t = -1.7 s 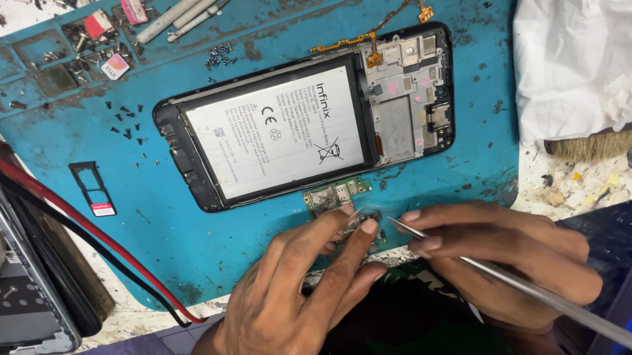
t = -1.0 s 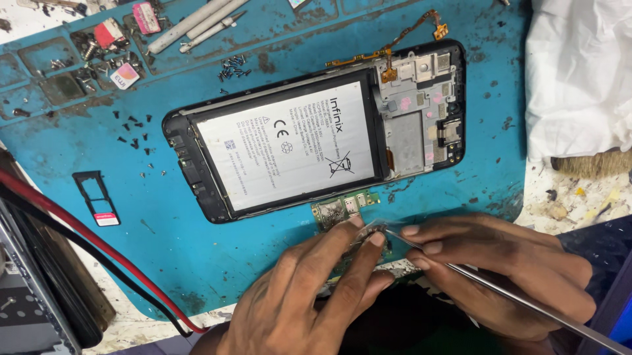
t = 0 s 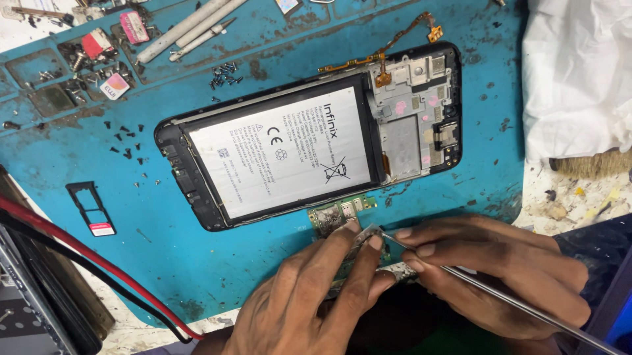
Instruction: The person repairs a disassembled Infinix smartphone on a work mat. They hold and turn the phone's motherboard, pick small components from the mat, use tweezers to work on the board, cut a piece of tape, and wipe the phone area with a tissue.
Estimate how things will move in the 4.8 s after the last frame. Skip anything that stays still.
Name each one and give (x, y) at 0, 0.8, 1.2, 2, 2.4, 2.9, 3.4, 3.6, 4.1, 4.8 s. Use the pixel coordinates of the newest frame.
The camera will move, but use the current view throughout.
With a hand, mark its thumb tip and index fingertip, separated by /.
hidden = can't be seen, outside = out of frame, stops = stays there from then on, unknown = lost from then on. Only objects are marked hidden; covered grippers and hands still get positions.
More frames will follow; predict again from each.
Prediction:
metal tweezers: (497, 293) (525, 273) (519, 278) (477, 290) (476, 290) (476, 291) (477, 289) (476, 288) (485, 290) (475, 293)
left hand: (390, 291)/(375, 250) (387, 293)/(374, 250) (386, 310)/(345, 242) (386, 306)/(351, 237) (386, 304)/(354, 236) (384, 302)/(352, 236) (383, 302)/(352, 235) (384, 302)/(353, 235) (385, 308)/(349, 238) (381, 302)/(352, 238)
right hand: (413, 260)/(423, 235) (453, 244)/(487, 230) (454, 249)/(482, 233) (410, 271)/(425, 242) (409, 273)/(422, 243) (407, 272)/(421, 243) (408, 271)/(422, 241) (411, 268)/(422, 241) (412, 265)/(426, 243) (404, 266)/(420, 241)

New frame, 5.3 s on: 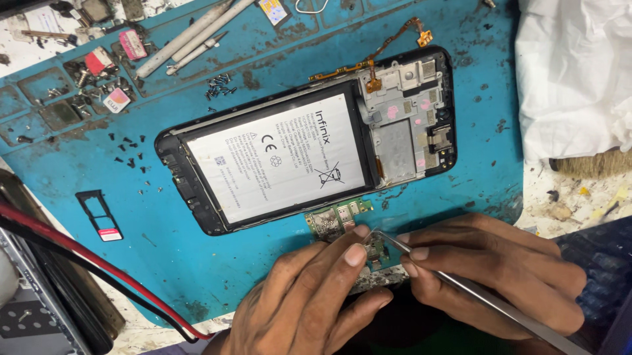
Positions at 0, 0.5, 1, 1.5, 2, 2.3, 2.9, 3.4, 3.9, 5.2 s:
metal tweezers: (474, 292) (486, 291) (508, 283) (471, 294) (465, 297) (459, 295) (458, 294) (467, 296) (480, 290) (557, 268)
strip of clear tape: (377, 229) (377, 228) (374, 223) (382, 238) (375, 237) (375, 238) (375, 237) (376, 236) (378, 233) (352, 230)
left hand: (385, 300)/(351, 241) (387, 304)/(351, 239) (387, 308)/(326, 234) (388, 307)/(337, 244) (384, 307)/(328, 242) (382, 309)/(337, 244) (383, 311)/(342, 247) (384, 312)/(339, 246) (387, 313)/(326, 241) (367, 301)/(311, 284)
right hand: (404, 269)/(420, 242) (418, 268)/(436, 245) (440, 251)/(467, 237) (410, 271)/(429, 250) (406, 273)/(426, 252) (399, 269)/(421, 250) (394, 268)/(418, 246) (400, 266)/(427, 249) (417, 259)/(444, 242) (559, 291)/(553, 257)

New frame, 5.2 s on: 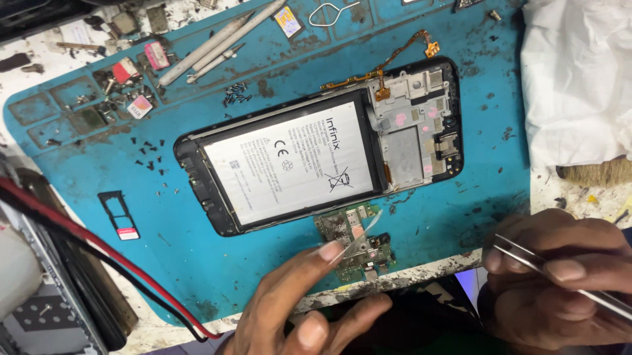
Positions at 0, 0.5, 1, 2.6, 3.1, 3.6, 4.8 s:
metal tweezers: (567, 277) (601, 286) outside hidden hidden hidden hidden
strip of clear tape: (360, 235) (323, 245) hidden hidden hidden hidden (325, 162)
left hand: (374, 306)/(321, 287) (297, 309)/(287, 270) (312, 296)/(234, 277) (173, 330)/(164, 337) (157, 334)/(124, 353) (159, 350)/outside (337, 266)/(311, 229)
right hand: (569, 301)/(564, 266) (609, 311)/(559, 261) (594, 203)/(594, 205) (611, 190)/(622, 169) unknown

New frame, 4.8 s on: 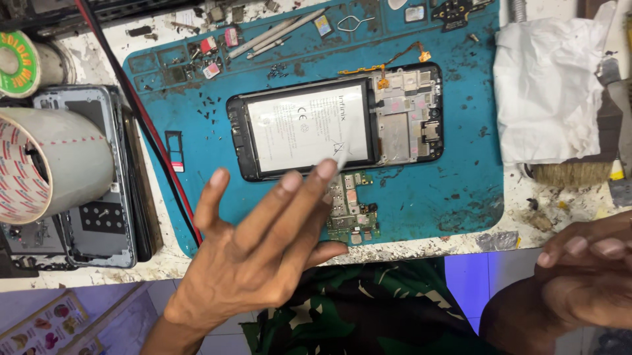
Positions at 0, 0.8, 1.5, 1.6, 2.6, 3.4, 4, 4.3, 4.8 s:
green phone motherboard: (350, 208) (341, 232) (348, 228) (349, 227) (336, 223) (348, 227) stops
metal tweezers: hidden hidden hidden (587, 249) (583, 245) (403, 264) stops
strip of clear tape: (340, 158) (274, 111) (283, 116) (283, 116) (337, 193) (357, 194) (361, 199) stops
left hand: (334, 251)/(317, 213) (319, 228)/(301, 227) (321, 216)/(303, 211) (322, 217)/(304, 212) (340, 251)/(298, 203) (350, 258)/(309, 201) (356, 267)/(327, 208) stops
right hand: (594, 291)/(624, 250) (628, 288)/(619, 245) (580, 272)/(578, 247) (511, 261)/(520, 241) (569, 272)/(568, 235) (370, 239)/(392, 216) stops

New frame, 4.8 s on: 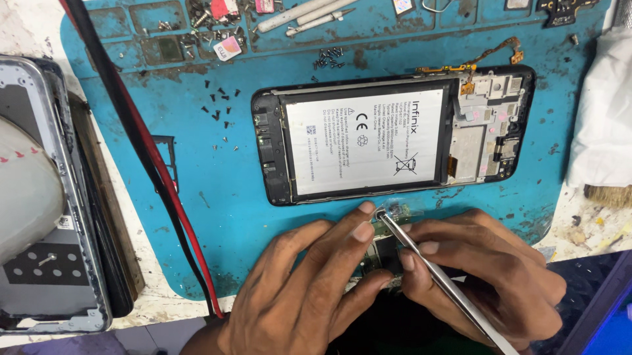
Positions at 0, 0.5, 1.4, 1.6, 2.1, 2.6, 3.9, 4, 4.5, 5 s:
metal tweezers: (448, 284) (451, 285) (474, 295) (464, 287) (461, 284) (457, 283) (453, 290) (451, 289) (457, 285) (456, 289)
strip of clear tape: (391, 208) (391, 207) (403, 216) (395, 211) (393, 209) hidden (381, 211) stops
left hand: (379, 279)/(359, 224) (379, 278)/(356, 219) (394, 308)/(341, 227) (391, 299)/(345, 217) (386, 290)/(347, 219) unknown
right hand: (401, 253)/(438, 235) (403, 251)/(439, 236) (436, 266)/(479, 254) (425, 256)/(468, 244) (415, 248)/(454, 232) (410, 242)/(451, 228) (410, 257)/(450, 247) (406, 254)/(445, 246) (406, 259)/(436, 244) (408, 267)/(436, 253)

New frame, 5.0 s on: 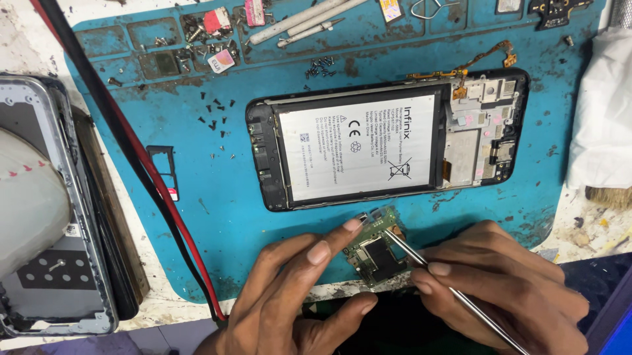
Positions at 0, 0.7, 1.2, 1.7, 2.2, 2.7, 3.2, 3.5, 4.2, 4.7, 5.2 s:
metal tweezers: (456, 292) (441, 285) (435, 288) (434, 289) (434, 288) (442, 285) (440, 284) (437, 280) (438, 279) (446, 283) (442, 288)
strip of clear tape: (376, 215) (374, 212) (373, 212) (371, 212) (370, 211) (370, 211) (367, 209) stops
left hand: (374, 297)/(319, 234) (367, 288)/(325, 233) (369, 275)/(335, 240) (367, 263)/(348, 233) (367, 263)/(347, 234) (367, 258)/(347, 228) (363, 274)/(348, 235) (361, 268)/(346, 231) (366, 266)/(351, 224) (365, 268)/(336, 226) (362, 269)/(315, 225)
right hand: (408, 270)/(435, 256) (393, 265)/(416, 245) (382, 264)/(404, 246) (384, 267)/(398, 245) (385, 266)/(403, 246) (394, 259)/(417, 244) (394, 253)/(414, 245) (391, 250)/(414, 241) (389, 251)/(412, 237) (401, 256)/(427, 246) (398, 258)/(423, 250)

